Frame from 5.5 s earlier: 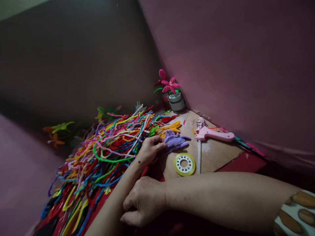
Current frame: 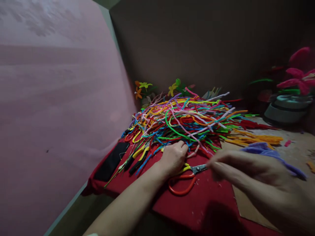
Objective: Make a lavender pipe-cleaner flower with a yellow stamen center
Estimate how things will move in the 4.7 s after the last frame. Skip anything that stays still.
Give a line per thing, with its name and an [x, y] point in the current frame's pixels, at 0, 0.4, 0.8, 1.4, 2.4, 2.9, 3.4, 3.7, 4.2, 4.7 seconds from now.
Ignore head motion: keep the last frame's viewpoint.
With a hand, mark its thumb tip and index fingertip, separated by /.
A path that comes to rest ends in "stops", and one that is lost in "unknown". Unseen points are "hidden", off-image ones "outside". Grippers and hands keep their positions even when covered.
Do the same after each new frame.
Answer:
left hand: [187, 153]/[185, 154] [192, 152]/[187, 153] [191, 150]/[188, 153] [191, 146]/[191, 146] [162, 147]/[167, 145] [166, 142]/[170, 141] [169, 143]/[170, 144] [165, 144]/[165, 147] [165, 143]/[164, 146] [166, 146]/[164, 149]
right hand: [209, 166]/[205, 172] [192, 175]/[192, 179] [191, 177]/[193, 180] [190, 178]/[190, 181] [191, 177]/[193, 182] [192, 178]/[193, 183] [193, 180]/[192, 184] [193, 180]/[190, 183] stops

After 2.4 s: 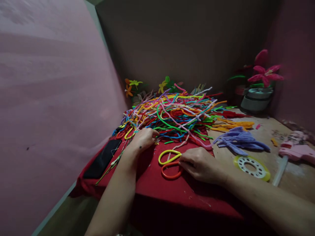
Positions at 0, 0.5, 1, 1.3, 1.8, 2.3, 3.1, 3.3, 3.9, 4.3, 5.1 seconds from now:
yellow stamen bunch: hidden hidden hidden hidden hidden [153, 143] [152, 139] [159, 138] [174, 142] [181, 135] [186, 129]
pale pink stamen bunch: hidden hidden hidden hidden hidden hidden hidden hidden [172, 145] [169, 140] [161, 138]
left hand: [154, 140]/[159, 138] [158, 135]/[162, 134] [161, 136]/[162, 138] [157, 137]/[157, 140] [157, 135]/[156, 138] [158, 137]/[156, 141] [156, 134]/[155, 136] [158, 135]/[158, 136] [172, 140]/[171, 141] [167, 134]/[167, 133] [159, 140]/[157, 140]
right hand: [182, 162]/[183, 167] [183, 163]/[184, 167] [183, 165]/[183, 169] [183, 164]/[181, 168] [183, 164]/[183, 168] [183, 163]/[182, 167] [182, 163]/[181, 167] [183, 155]/[180, 158] [177, 139]/[175, 142] [187, 134]/[186, 131] [189, 134]/[188, 131]

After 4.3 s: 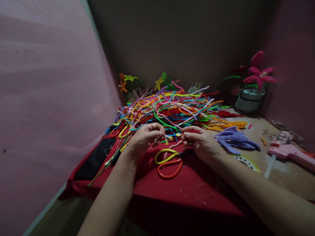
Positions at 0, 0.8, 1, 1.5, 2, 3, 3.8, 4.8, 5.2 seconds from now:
yellow stamen bunch: [179, 135] [183, 129] [184, 129] [182, 130] [181, 131] [180, 136] [180, 136] [203, 123] [204, 123]
pale pink stamen bunch: [166, 140] [157, 137] [151, 145] stops
left hand: [164, 134]/[164, 133] [156, 140]/[154, 140] [153, 140]/[153, 141] [185, 133]/[186, 135] [182, 133]/[181, 135] [121, 142]/[119, 144] [114, 130]/[113, 133] [191, 135]/[186, 138] [188, 136]/[186, 141]
right hand: [184, 135]/[183, 131] [186, 134]/[186, 131] [186, 136]/[184, 130] [184, 137]/[181, 127] [181, 139]/[180, 142] [179, 143]/[179, 143] [179, 143]/[179, 144] [193, 125]/[194, 128] [192, 125]/[190, 126]

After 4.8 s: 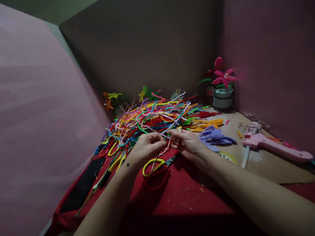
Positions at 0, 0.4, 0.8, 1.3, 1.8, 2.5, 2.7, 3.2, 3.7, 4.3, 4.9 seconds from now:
yellow stamen bunch: [179, 129] [180, 129] [178, 130] [175, 133] [170, 137] [169, 138] [170, 137] [172, 135] [171, 138] stops
left hand: [169, 143]/[166, 146] [168, 144]/[167, 149] [165, 146]/[166, 149] [158, 150]/[161, 153] [152, 163]/[156, 164] [155, 169]/[152, 171] [153, 165]/[150, 166] [152, 167]/[156, 171] [152, 171]/[152, 174] [146, 174]/[150, 184] [145, 174]/[149, 174]
right hand: [170, 133]/[172, 135] [169, 133]/[169, 134] [169, 134]/[168, 136] [168, 135]/[170, 143] [165, 141]/[171, 148] [165, 144]/[168, 150] [166, 143]/[166, 147] [166, 139]/[171, 145] [165, 144]/[171, 149] [166, 144]/[171, 149] [165, 143]/[165, 148]

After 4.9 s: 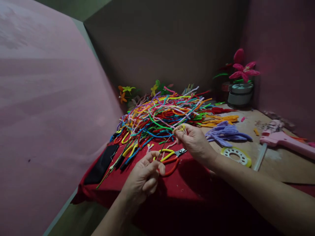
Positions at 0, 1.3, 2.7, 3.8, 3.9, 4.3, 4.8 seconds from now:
thin green stem wire: [164, 146] [168, 144] [166, 142] [166, 137] [166, 137] [166, 135] [165, 139]
left hand: [158, 158]/[160, 159] [168, 141]/[172, 144] [162, 141]/[162, 144] [163, 133]/[160, 134] [163, 130]/[162, 134] [160, 126]/[158, 130] [165, 133]/[158, 137]
right hand: [177, 132]/[177, 137] [173, 135]/[176, 137] [173, 136]/[177, 137] [173, 134]/[175, 137] [173, 135]/[176, 136] [175, 133]/[178, 134] [175, 138]/[178, 139]

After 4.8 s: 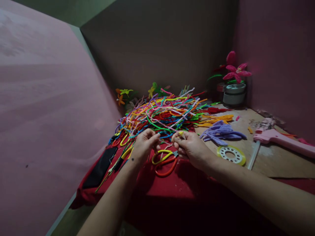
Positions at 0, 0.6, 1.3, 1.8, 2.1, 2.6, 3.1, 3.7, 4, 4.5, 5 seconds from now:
yellow stamen bunch: [180, 134] [192, 140] [204, 157] [203, 150] [206, 147] [228, 153] [229, 151] [215, 159] [216, 161] [208, 164] [200, 150]
thin green stem wire: [162, 140] [164, 140] [162, 147] [171, 161] [174, 165] [163, 154] [164, 158] hidden hidden hidden hidden
thin tan strip: hidden hidden [180, 161] [183, 165] [186, 163] [192, 158] [195, 167] [174, 178] [135, 218] hidden hidden
left hand: [162, 134]/[155, 138] [157, 131]/[155, 135] [152, 133]/[146, 132] [166, 137]/[167, 138] [178, 149]/[175, 146] [163, 144]/[168, 146] [182, 160]/[182, 154] [167, 183]/[162, 192] [124, 232]/[121, 234] outside/[107, 226] [153, 164]/[158, 165]
right hand: [172, 139]/[175, 140] [181, 145]/[183, 147] [189, 158]/[189, 164] [191, 150]/[192, 154] [193, 148]/[193, 152] [213, 155]/[215, 157] [211, 154]/[213, 156] [200, 163]/[194, 165] [202, 166]/[199, 165] [194, 170]/[192, 170] [194, 157]/[192, 157]

